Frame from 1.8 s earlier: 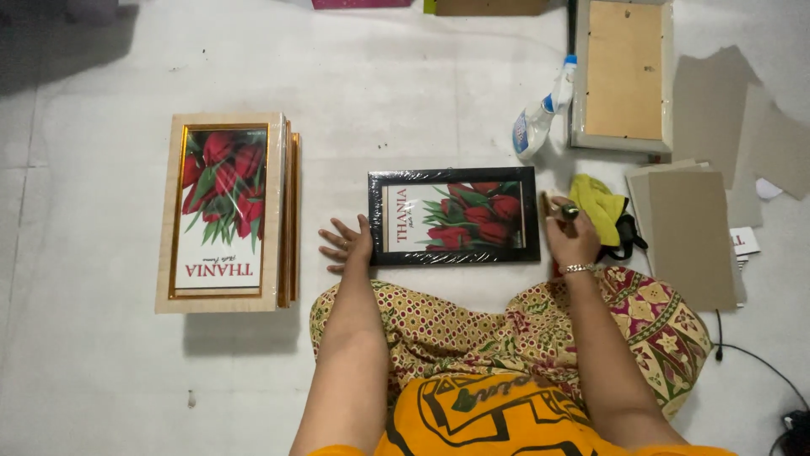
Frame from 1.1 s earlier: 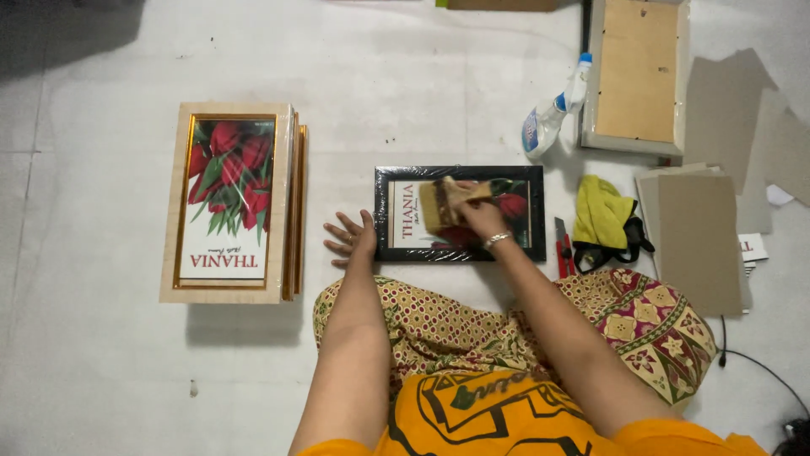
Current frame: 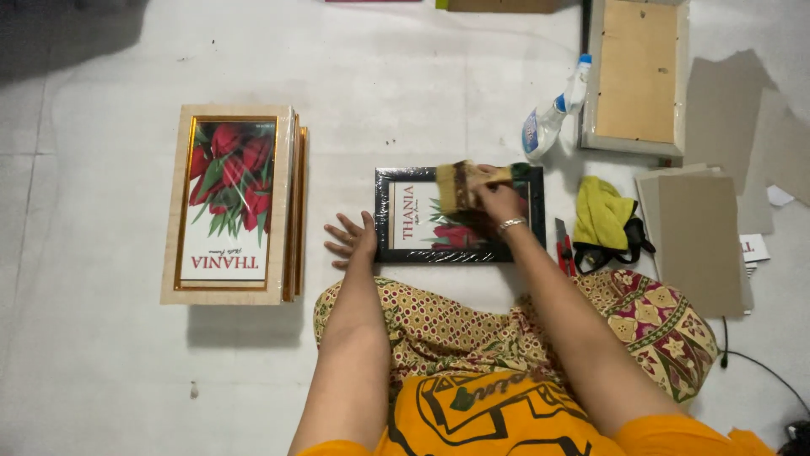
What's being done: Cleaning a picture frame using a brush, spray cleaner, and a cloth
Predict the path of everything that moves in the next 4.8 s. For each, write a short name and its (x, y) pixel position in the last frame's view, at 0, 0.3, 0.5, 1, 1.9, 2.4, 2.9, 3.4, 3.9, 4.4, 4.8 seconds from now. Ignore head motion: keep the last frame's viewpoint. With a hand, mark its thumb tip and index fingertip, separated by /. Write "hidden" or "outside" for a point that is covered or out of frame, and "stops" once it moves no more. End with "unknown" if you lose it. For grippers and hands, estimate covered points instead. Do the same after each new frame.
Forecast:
wide wooden paintbrush: (472, 182) (579, 189) (519, 225) (510, 171) (436, 234) (440, 176) (435, 147) (403, 212) (396, 175) (502, 182) (533, 185)
right hand: (463, 185)/(480, 193) (572, 187)/(577, 171) (524, 226)/(522, 217) (505, 179)/(512, 174) (437, 232)/(436, 229) (434, 174)/(441, 164) (434, 151)/(434, 145) (395, 212)/(403, 211) (387, 176)/(399, 166) (504, 185)/(514, 185) (530, 185)/(535, 188)

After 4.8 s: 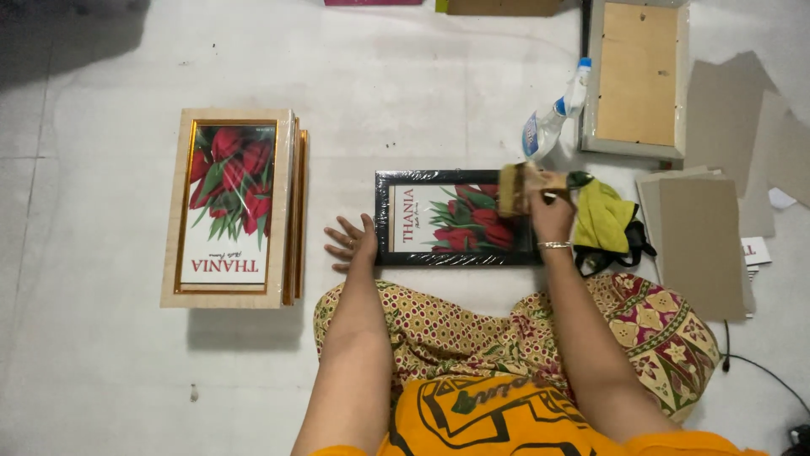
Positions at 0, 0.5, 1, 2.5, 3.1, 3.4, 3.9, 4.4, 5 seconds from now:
wide wooden paintbrush: (534, 187) (408, 214) (565, 214) (616, 178) (597, 188) (588, 187) (588, 188) (596, 173) (596, 173)
left hand: (362, 214)/(337, 221) (362, 215)/(339, 221) (362, 214)/(338, 221) (360, 216)/(338, 222) (363, 216)/(338, 222) (362, 216)/(339, 222) (366, 216)/(339, 223) (391, 220)/(339, 221) (398, 228)/(336, 219)
right hand: (531, 187)/(536, 190) (417, 216)/(426, 216) (566, 210)/(570, 198) (569, 202)/(565, 194) (564, 221)/(565, 215) (562, 224)/(556, 215) (566, 211)/(562, 203) (552, 149)/(581, 129) (546, 102)/(571, 103)

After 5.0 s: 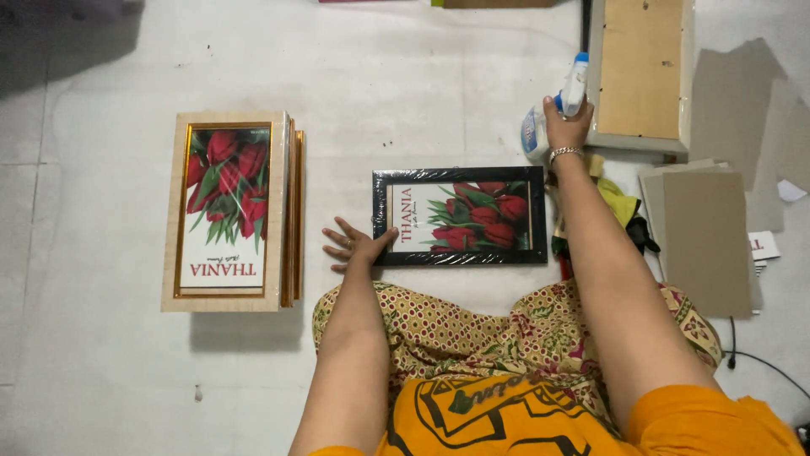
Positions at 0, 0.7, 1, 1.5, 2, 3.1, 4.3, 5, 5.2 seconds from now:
spray cleaner bottle: (547, 119) (560, 229) (568, 237) (495, 241) (526, 168) (536, 131) stops
yellow and black cloth: (618, 213) (618, 213) (618, 213) (618, 213) (618, 213) (606, 229) (647, 208) (553, 246) (496, 260)
left hand: (397, 229)/(335, 220) (396, 229)/(334, 220) (398, 229)/(334, 220) (375, 216)/(335, 223) (376, 218)/(336, 224) stops
right hand: (546, 98)/(573, 99) (541, 178)/(549, 170) (533, 224)/(554, 222) (459, 233)/(469, 217) (521, 134)/(542, 118) (612, 211)/(623, 198) (684, 203)/(689, 200) (572, 210)/(592, 186) (486, 236)/(499, 204)

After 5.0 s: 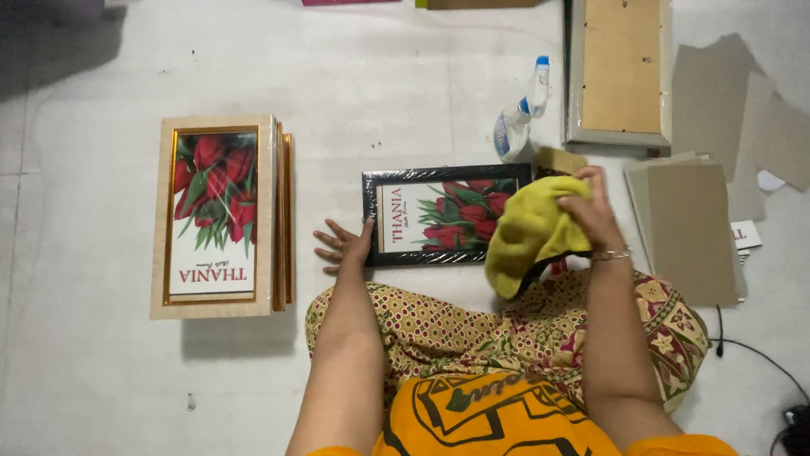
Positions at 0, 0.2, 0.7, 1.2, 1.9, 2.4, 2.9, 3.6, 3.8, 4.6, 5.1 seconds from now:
yellow and black cloth: (537, 232) (482, 248) (458, 228) (417, 236) (424, 224) (397, 205) (511, 215) (393, 226) (418, 229) (401, 233) (431, 189)
left hand: (370, 217)/(325, 223) (370, 217)/(327, 223) (370, 217)/(326, 223) (370, 216)/(327, 222) (369, 216)/(329, 223) (356, 217)/(328, 224) stops
right hand: (557, 199)/(576, 175) (474, 228)/(487, 196) (440, 236)/(447, 202) (420, 260)/(402, 242) (417, 251)/(408, 224) (382, 221)/(373, 197) (507, 206)/(509, 183) (385, 248)/(366, 228) (421, 249)/(401, 235) (402, 256)/(386, 237) (422, 191)/(409, 177)

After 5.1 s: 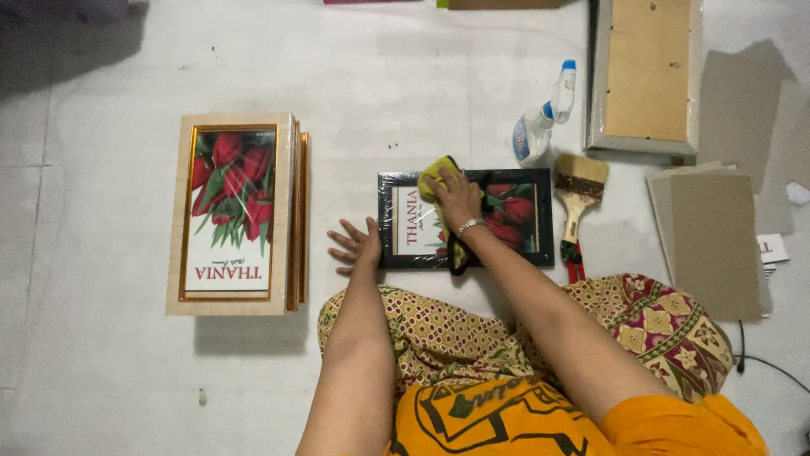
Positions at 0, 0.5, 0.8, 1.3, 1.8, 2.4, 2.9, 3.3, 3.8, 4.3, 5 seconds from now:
yellow and black cloth: (444, 191) (507, 204) (424, 198) (463, 208) (464, 223) (434, 215) (497, 192) (384, 208) (521, 204) (398, 234) (534, 204)
right hand: (435, 193)/(422, 179) (499, 202)/(506, 178) (413, 212)/(410, 180) (462, 224)/(451, 202) (454, 235)/(456, 212) (436, 232)/(422, 215) (481, 196)/(493, 174) (382, 228)/(371, 208) (508, 217)/(513, 190) (397, 261)/(386, 238) (523, 215)/(528, 192)

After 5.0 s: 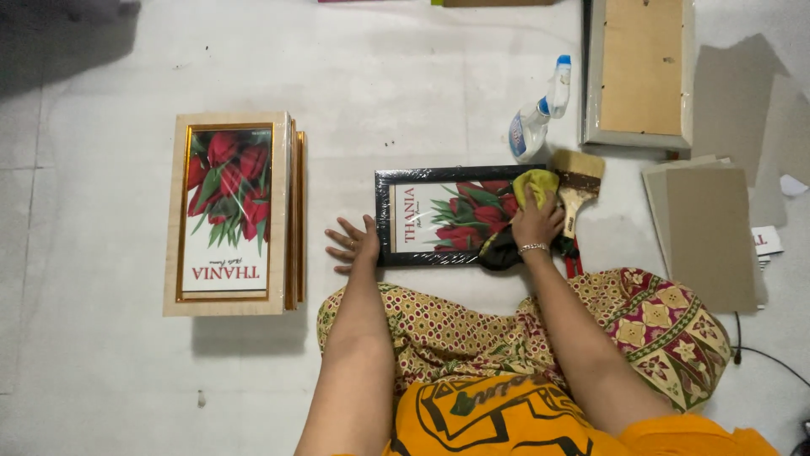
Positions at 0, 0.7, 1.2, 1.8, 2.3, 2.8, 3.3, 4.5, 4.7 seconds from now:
yellow and black cloth: (532, 199) (414, 191) (519, 199) (424, 220) (510, 189) (400, 220) (528, 214) (616, 219) (625, 230)
left hand: (363, 215)/(338, 221) (363, 215)/(338, 220) (366, 213)/(338, 221) (367, 214)/(340, 221) (366, 214)/(339, 221) (362, 214)/(338, 219) (381, 217)/(340, 221) (386, 208)/(389, 219) (387, 202)/(392, 207)
right hand: (520, 210)/(526, 187) (410, 199)/(401, 184) (507, 207)/(513, 185) (424, 236)/(411, 221) (493, 197)/(502, 175) (396, 238)/(387, 226) (520, 225)/(522, 202) (601, 218)/(614, 196) (563, 199)/(577, 182)

